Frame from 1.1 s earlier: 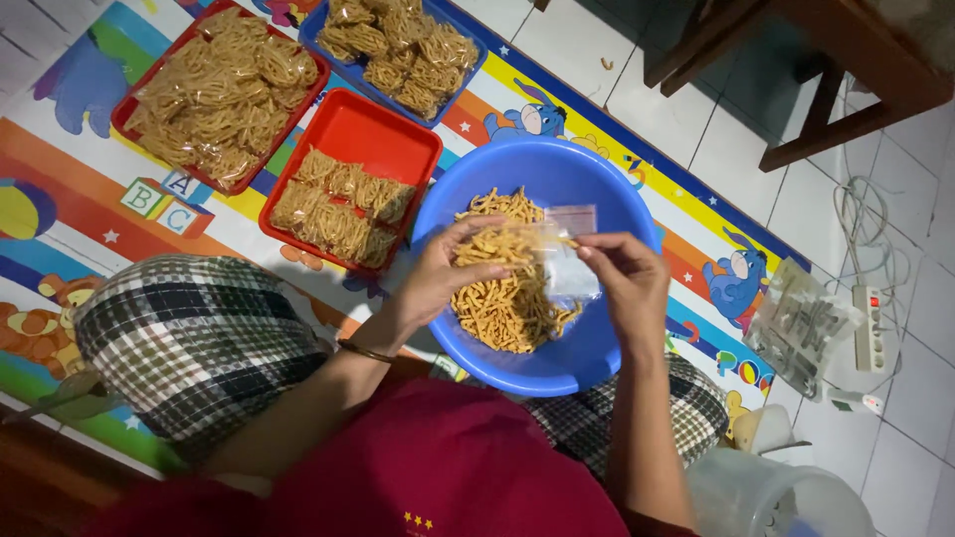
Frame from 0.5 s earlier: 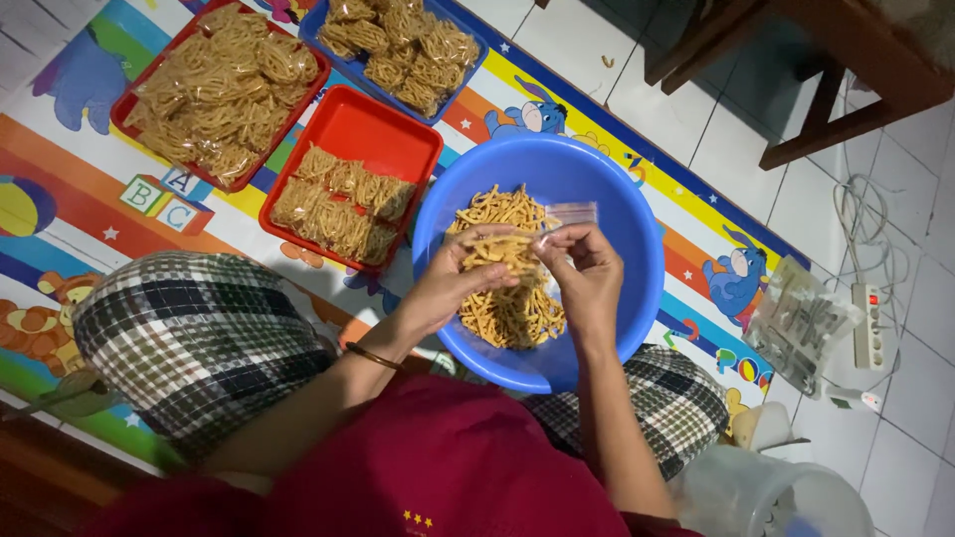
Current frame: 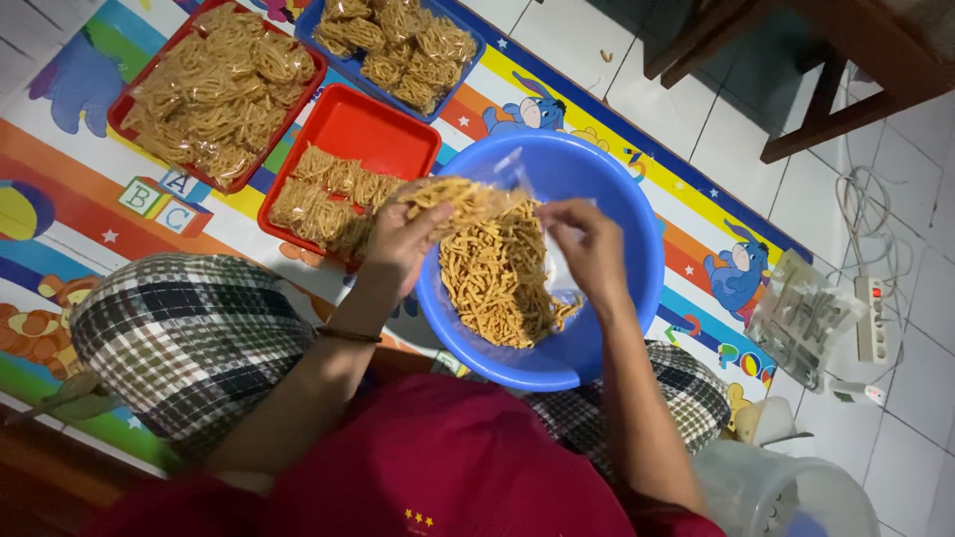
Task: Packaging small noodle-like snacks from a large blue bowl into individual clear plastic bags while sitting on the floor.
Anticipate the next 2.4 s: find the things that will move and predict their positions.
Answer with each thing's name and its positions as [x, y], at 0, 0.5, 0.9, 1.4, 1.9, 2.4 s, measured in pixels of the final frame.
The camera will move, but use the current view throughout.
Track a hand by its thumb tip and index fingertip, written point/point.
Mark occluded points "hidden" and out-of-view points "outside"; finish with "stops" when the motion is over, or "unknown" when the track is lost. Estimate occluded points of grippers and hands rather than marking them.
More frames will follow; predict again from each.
clear plastic bag of snack sticks: [455, 200] [452, 201] [488, 219] [500, 244] [495, 239] [485, 234]
single snack stick: hidden hidden [582, 213] [527, 229] hidden hidden
left hand: [450, 206]/[450, 178] [449, 205]/[444, 180] [487, 250]/[482, 203] [506, 275]/[502, 226] [503, 264]/[500, 220] [497, 254]/[492, 212]
right hand: [546, 223]/[541, 214] [516, 252]/[517, 246] [589, 225]/[602, 218] [535, 241]/[551, 222] [535, 226]/[561, 200] [549, 219]/[540, 179]

